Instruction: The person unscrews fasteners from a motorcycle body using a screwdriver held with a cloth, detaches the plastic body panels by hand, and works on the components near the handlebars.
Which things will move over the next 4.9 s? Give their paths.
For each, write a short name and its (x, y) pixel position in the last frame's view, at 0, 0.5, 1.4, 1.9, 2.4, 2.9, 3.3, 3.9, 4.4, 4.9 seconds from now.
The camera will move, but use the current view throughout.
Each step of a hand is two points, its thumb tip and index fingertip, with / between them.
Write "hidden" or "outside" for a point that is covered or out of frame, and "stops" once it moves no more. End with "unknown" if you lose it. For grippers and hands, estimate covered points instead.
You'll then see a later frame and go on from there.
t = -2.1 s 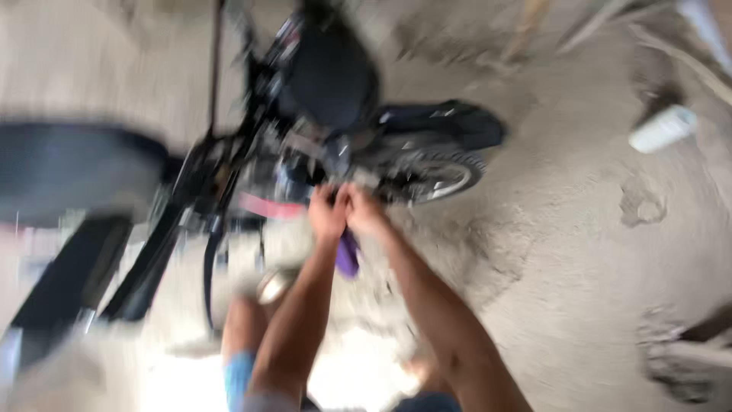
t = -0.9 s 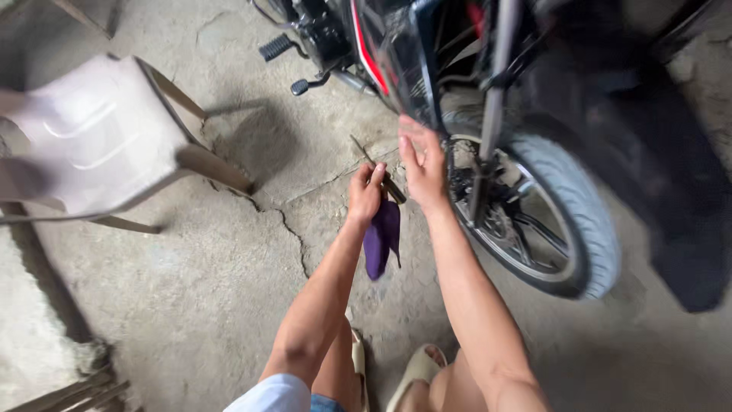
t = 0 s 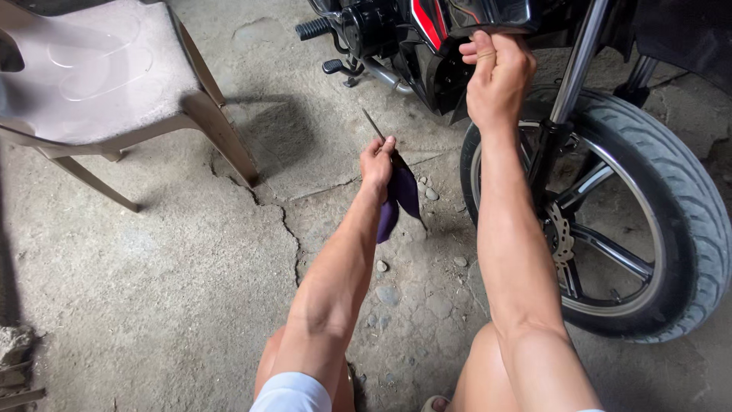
screwdriver with black and yellow handle: (385, 143) (403, 134) (428, 178) (439, 177) (449, 166) (449, 155) (446, 141) stops
purple and gray cloth: (399, 197) (406, 196) (417, 223) (422, 229) (410, 230) (410, 222) (412, 201) (425, 199) (429, 198) (429, 191)
left hand: (392, 138)/(396, 143) (411, 133)/(413, 133) (434, 170)/(428, 178) (446, 180)/(439, 184) (427, 188)/(420, 191) (429, 179)/(423, 179) (430, 154)/(428, 151) (438, 152)/(434, 154) (443, 150)/(439, 151) (441, 145)/(438, 147)
right hand: (483, 29)/(475, 43) (491, 25)/(477, 39) (433, 181)/(434, 185) (443, 190)/(441, 190) (452, 167)/(445, 178) (447, 159)/(448, 160) (449, 148)/(447, 147) (455, 143)/(454, 142) stops

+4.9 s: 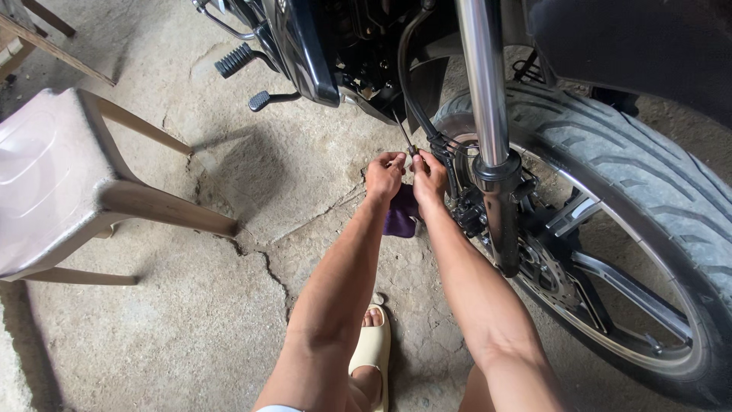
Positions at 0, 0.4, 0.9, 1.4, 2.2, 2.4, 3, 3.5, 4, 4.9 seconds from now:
screwdriver with black and yellow handle: (411, 145) (408, 146) (410, 146) (409, 153) (399, 159) (401, 163) (385, 180) (374, 180) (393, 174) (409, 150)
purple and gray cloth: (400, 212) (401, 214) (403, 214) (402, 215) (402, 221) (391, 223) (373, 245) (368, 236) (387, 226) (400, 212)
left hand: (403, 156)/(401, 158) (404, 154)/(402, 158) (405, 154)/(403, 155) (410, 153)/(407, 157) (401, 150)/(406, 153) (404, 157)/(402, 163) (388, 174)/(388, 176) (374, 169)/(377, 173) (403, 161)/(400, 173) (409, 150)/(410, 145)
right hand: (416, 158)/(418, 153) (415, 157)/(415, 153) (417, 155)/(417, 152) (413, 164)/(412, 160) (463, 196)/(498, 194) (458, 217)/(462, 211) (454, 187)/(464, 196) (426, 197)/(440, 198) (397, 207)/(406, 192) (422, 167)/(423, 160)

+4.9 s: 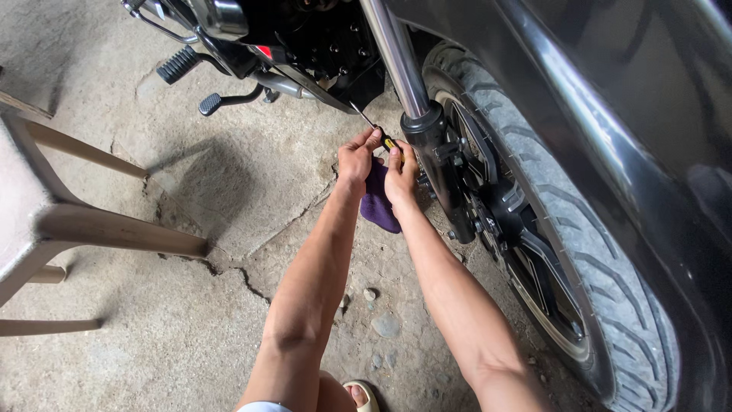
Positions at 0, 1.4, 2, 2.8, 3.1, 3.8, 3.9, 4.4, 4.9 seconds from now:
purple and gray cloth: (379, 198) (379, 197) (378, 197) (379, 197) (379, 197) (380, 200) (379, 199) (359, 199) (359, 210)
left hand: (379, 132)/(379, 127) (382, 131)/(380, 128) (378, 132)/(378, 132) (378, 134)/(379, 131) (374, 136)/(378, 131) (381, 131)/(383, 137) (382, 131)/(384, 138) (351, 137)/(351, 140) (351, 151)/(356, 154)
right hand: (395, 147)/(395, 140) (399, 150)/(396, 144) (401, 148)/(397, 148) (400, 148)/(395, 148) (398, 151)/(398, 140) (395, 140)/(399, 129) (395, 141)/(398, 125) (379, 129)/(387, 133) (385, 124)/(396, 135)

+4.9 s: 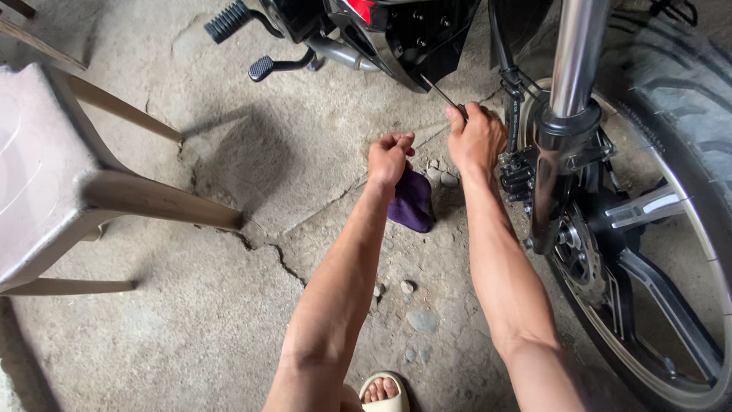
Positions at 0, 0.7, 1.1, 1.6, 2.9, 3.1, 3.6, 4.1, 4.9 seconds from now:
screwdriver with black and yellow handle: (453, 105) (446, 109) (435, 138) (439, 173) (454, 166) (452, 161) (425, 156) (405, 56) (405, 65)
purple and gray cloth: (411, 200) (416, 198) (400, 199) (403, 200) (412, 208) (399, 219) (399, 199) (380, 141) (380, 150)
left hand: (409, 135)/(412, 139) (419, 135)/(423, 138) (397, 131)/(400, 140) (401, 158)/(412, 138) (380, 171)/(367, 161) (363, 160)/(360, 146) (394, 176)/(398, 167) (381, 144)/(389, 142) (371, 118)/(369, 111)
right hand: (452, 108)/(461, 121) (439, 113)/(457, 116) (421, 147)/(431, 159) (422, 179)/(419, 176) (430, 182)/(428, 181) (420, 169)/(409, 171) (394, 176)/(388, 169) (377, 63)/(390, 36) (376, 82)/(387, 42)

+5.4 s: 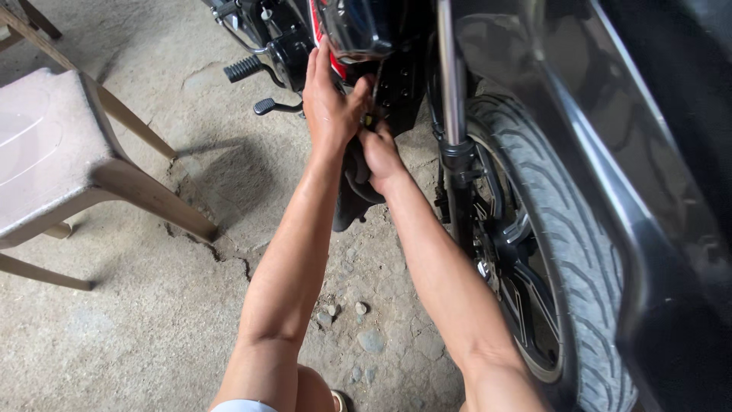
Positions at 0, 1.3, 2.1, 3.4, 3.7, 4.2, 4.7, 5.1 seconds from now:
screwdriver with black and yellow handle: (372, 105) (361, 104) (228, 182) outside outside outside hidden hidden
purple and gray cloth: (355, 185) (350, 192) (243, 256) outside outside outside (120, 33) outside
left hand: (360, 78)/(320, 31) (355, 92)/(340, 68) (236, 235)/(261, 229) outside outside outside/(40, 7) outside/(160, 14) outside
right hand: (355, 118)/(350, 100) (336, 134)/(343, 101) (192, 201)/(195, 216) outside outside outside (121, 47)/(170, 51) outside

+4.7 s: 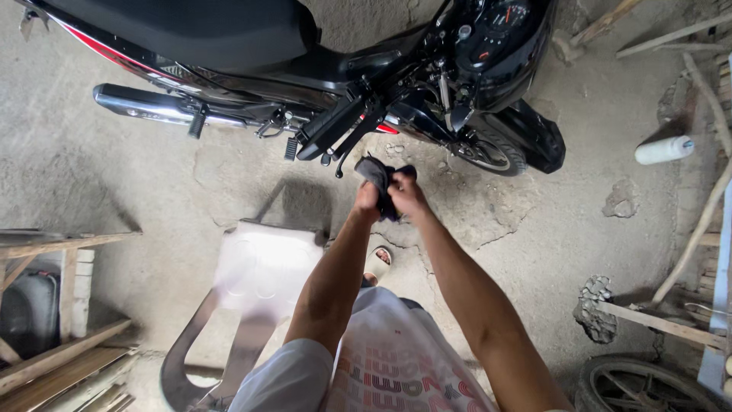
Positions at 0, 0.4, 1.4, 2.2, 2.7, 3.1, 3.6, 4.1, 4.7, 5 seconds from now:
purple and gray cloth: (382, 185) (348, 166) (446, 146) (394, 80) (403, 55) (402, 59) (383, 61) (395, 66) (399, 50) (399, 50)
black motorcycle handlebar with gauges and mirrors: (428, 57) (424, 63) outside outside stops
left hand: (377, 174)/(388, 172) (330, 134)/(342, 129) (454, 137)/(455, 133) (407, 73)/(387, 60) (423, 67)/(394, 48) (428, 69)/(401, 52) (408, 76)/(405, 52) (430, 86)/(441, 66) (421, 75)/(440, 65) (422, 76)/(436, 61)
right hand: (390, 188)/(391, 178) (406, 141)/(409, 133) (417, 161)/(416, 156) (410, 95)/(416, 93) (415, 97)/(429, 99) (421, 92)/(423, 97) (419, 85)/(426, 96) (410, 104)/(416, 115) (422, 100)/(421, 106) (430, 93)/(437, 94)

